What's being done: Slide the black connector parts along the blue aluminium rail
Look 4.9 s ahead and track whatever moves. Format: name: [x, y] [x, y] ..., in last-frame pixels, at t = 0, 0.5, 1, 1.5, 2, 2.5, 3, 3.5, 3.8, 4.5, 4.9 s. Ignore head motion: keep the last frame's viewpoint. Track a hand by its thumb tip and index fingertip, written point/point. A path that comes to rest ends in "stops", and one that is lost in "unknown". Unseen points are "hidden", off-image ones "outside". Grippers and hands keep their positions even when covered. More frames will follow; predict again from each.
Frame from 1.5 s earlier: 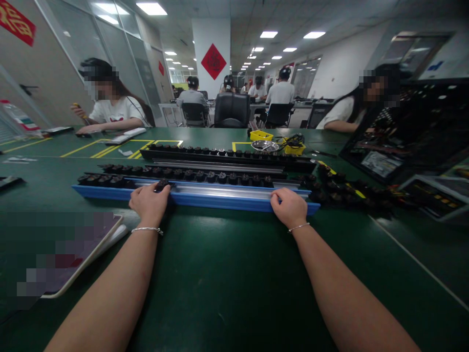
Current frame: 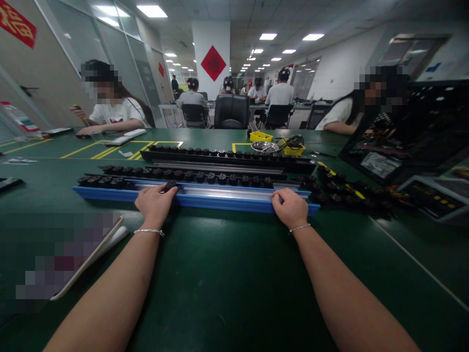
black socket connector: [169, 187] [172, 186] [174, 186] [176, 186] [179, 186] [181, 186] [182, 187] stops
left hand: [175, 187]/[167, 186] [177, 187]/[168, 186] [178, 187]/[170, 187] [180, 188]/[173, 187] [183, 187]/[176, 186] [184, 187]/[177, 187] [186, 187]/[179, 187] [188, 187]/[181, 187] stops

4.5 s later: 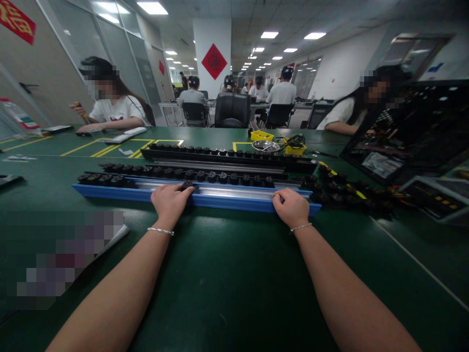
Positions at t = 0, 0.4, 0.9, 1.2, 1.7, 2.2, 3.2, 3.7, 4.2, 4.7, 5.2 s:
black socket connector: [187, 185] [187, 185] [188, 185] [189, 185] [191, 186] [192, 185] [195, 186] [197, 186] [199, 187] [202, 187] [204, 187]
left hand: [190, 186]/[184, 186] [190, 186]/[184, 186] [192, 187]/[186, 186] [193, 187]/[187, 186] [194, 188]/[188, 186] [195, 187]/[189, 186] [197, 188]/[192, 188] [199, 189]/[195, 188] [201, 188]/[194, 186] stops

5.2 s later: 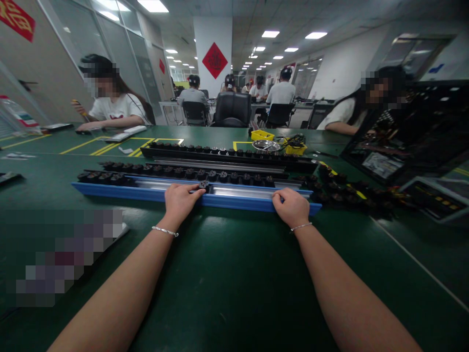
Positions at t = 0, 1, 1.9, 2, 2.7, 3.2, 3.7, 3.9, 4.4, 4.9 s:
black socket connector: [204, 186] [209, 186] [211, 187] [211, 187] [214, 187] [215, 188] [219, 188] stops
left hand: [203, 189]/[197, 186] [202, 188]/[201, 187] [203, 190]/[203, 190] [203, 191]/[203, 190] [207, 196]/[207, 190] [208, 197]/[208, 193] [209, 199]/[211, 194] [209, 199]/[211, 194] stops
right hand: [278, 195]/[273, 197] [278, 195]/[273, 197] [277, 195]/[273, 197] [278, 195]/[273, 197] [277, 195]/[273, 198] [277, 195]/[273, 198] [277, 196]/[273, 198] [272, 197]/[267, 198] [234, 206]/[227, 194] [233, 206]/[225, 196]

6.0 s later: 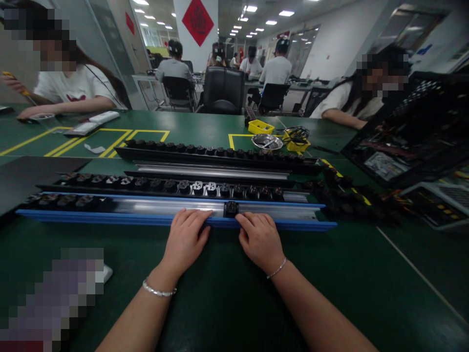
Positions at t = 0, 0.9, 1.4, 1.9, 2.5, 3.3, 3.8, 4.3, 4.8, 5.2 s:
black socket connector: [231, 209] [235, 208] [236, 208] [237, 209] [241, 209] [247, 209] [251, 208] [253, 209] [256, 209] [260, 209]
right hand: [243, 228]/[235, 217] [230, 212]/[236, 201] [232, 211]/[238, 203] [234, 212]/[240, 202] [238, 212]/[244, 203] [244, 212]/[249, 203] [248, 211]/[253, 204] [249, 212]/[254, 204] [252, 211]/[257, 203] [255, 211]/[259, 204]

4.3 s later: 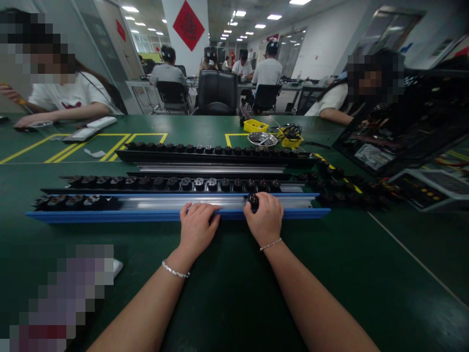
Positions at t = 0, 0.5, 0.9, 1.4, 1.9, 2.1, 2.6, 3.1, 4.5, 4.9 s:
black socket connector: [253, 200] [255, 201] [259, 200] [259, 200] [262, 201] [263, 201] [263, 200] [265, 201] [270, 201] [271, 200]
right hand: [249, 203]/[254, 196] [252, 203]/[256, 195] [255, 203]/[258, 196] [255, 203]/[259, 195] [257, 202]/[261, 195] [259, 203]/[262, 195] [259, 203]/[262, 195] [261, 203]/[264, 195] [267, 202]/[269, 195] [268, 202]/[270, 195]

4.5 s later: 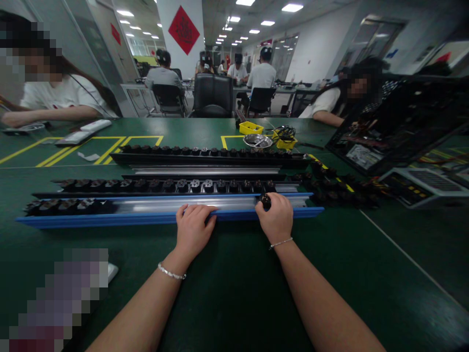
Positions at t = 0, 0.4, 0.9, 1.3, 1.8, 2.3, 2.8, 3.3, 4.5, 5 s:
black socket connector: [265, 201] [267, 200] [269, 201] [272, 201] [274, 201] [275, 201] [277, 201] [278, 200] [280, 200] [283, 200]
right hand: [262, 202]/[264, 195] [263, 202]/[266, 195] [266, 202]/[268, 196] [268, 202]/[270, 196] [271, 202]/[273, 196] [272, 202]/[274, 195] [272, 202]/[277, 197] [274, 202]/[279, 195] [276, 202]/[281, 195] [278, 201]/[282, 195]

